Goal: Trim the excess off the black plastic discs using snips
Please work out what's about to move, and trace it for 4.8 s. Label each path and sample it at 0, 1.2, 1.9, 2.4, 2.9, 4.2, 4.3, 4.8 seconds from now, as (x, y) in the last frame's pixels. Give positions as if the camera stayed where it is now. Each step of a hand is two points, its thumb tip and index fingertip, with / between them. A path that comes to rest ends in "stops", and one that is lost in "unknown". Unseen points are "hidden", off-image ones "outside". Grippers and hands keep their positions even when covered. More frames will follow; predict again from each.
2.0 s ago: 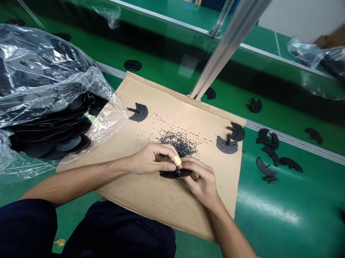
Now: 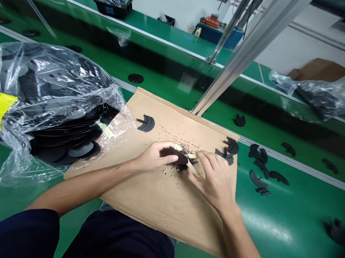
yellow-handled snips: (192, 163) (196, 172) (201, 167) (188, 178) (200, 169) (197, 173) stops
black plastic disc assembly: (175, 156) (177, 164) (180, 157) (178, 161) (180, 164) (179, 167) stops
left hand: (179, 156)/(181, 149) (180, 166)/(186, 162) (178, 158)/(181, 152) (177, 161)/(181, 157) (175, 161)/(183, 158) stops
right hand: (193, 166)/(193, 151) (191, 172)/(193, 160) (194, 166)/(197, 158) (182, 179)/(185, 168) (194, 169)/(197, 159) (191, 173)/(193, 162) stops

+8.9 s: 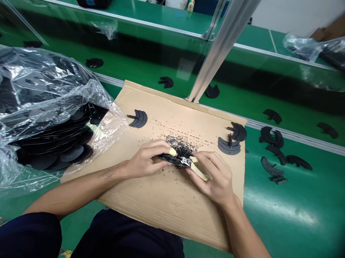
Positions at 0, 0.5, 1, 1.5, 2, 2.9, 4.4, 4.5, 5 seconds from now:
black plastic disc assembly: (173, 160) (173, 159) (173, 159) (172, 161) (172, 159) (171, 163) (172, 167) stops
left hand: (173, 160)/(177, 154) (173, 160)/(177, 154) (173, 160)/(177, 154) (169, 156)/(176, 154) (170, 156)/(174, 152) (169, 157)/(173, 155) (173, 166)/(175, 161) stops

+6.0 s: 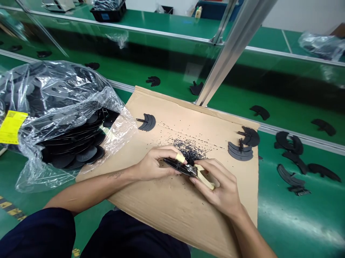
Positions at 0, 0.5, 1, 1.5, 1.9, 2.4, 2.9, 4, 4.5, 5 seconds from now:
yellow-handled snips: (201, 175) (205, 172) (198, 178) (186, 186) (178, 191) (179, 195) stops
black plastic disc assembly: (180, 167) (175, 123) (187, 88) (179, 85) (166, 82) stops
curved black plastic piece: (154, 81) (154, 81) (154, 81) (153, 80) (153, 80) (191, 184) (196, 180) (194, 172) (197, 167) (192, 169)
black plastic disc: hidden hidden hidden hidden hidden hidden (96, 148) (181, 167) (180, 165) (184, 168)
left hand: (183, 172)/(186, 162) (168, 124)/(166, 115) (168, 90)/(173, 92) (171, 83)/(169, 80) (159, 75)/(157, 71) (177, 161)/(191, 160) (88, 146)/(90, 144) (182, 165)/(188, 159) (181, 160)/(183, 155) (182, 162)/(179, 153)
right hand: (192, 174)/(193, 161) (199, 170)/(200, 159) (194, 174)/(194, 165) (181, 187)/(182, 175) (176, 189)/(177, 181) (187, 177)/(194, 161) (191, 168)/(189, 163) (187, 169)/(189, 168) (189, 170)/(193, 168) (186, 172)/(188, 169)

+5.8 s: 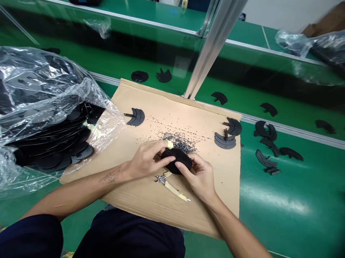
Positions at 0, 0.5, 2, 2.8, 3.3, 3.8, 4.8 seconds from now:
left hand: (174, 155)/(171, 148) (177, 163)/(178, 152) (176, 164)/(175, 155) stops
right hand: (176, 161)/(181, 164) (180, 163)/(181, 162) (183, 165)/(182, 163) (182, 165)/(181, 163) (183, 166)/(181, 164) (183, 165)/(182, 162) (180, 164)/(179, 159)

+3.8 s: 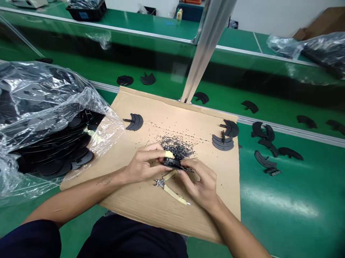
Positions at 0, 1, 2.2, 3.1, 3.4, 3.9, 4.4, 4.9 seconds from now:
left hand: (172, 166)/(172, 158) (173, 166)/(172, 156) (172, 166)/(173, 154) (171, 163)/(173, 151) (170, 162)/(172, 151) (170, 161)/(172, 152) stops

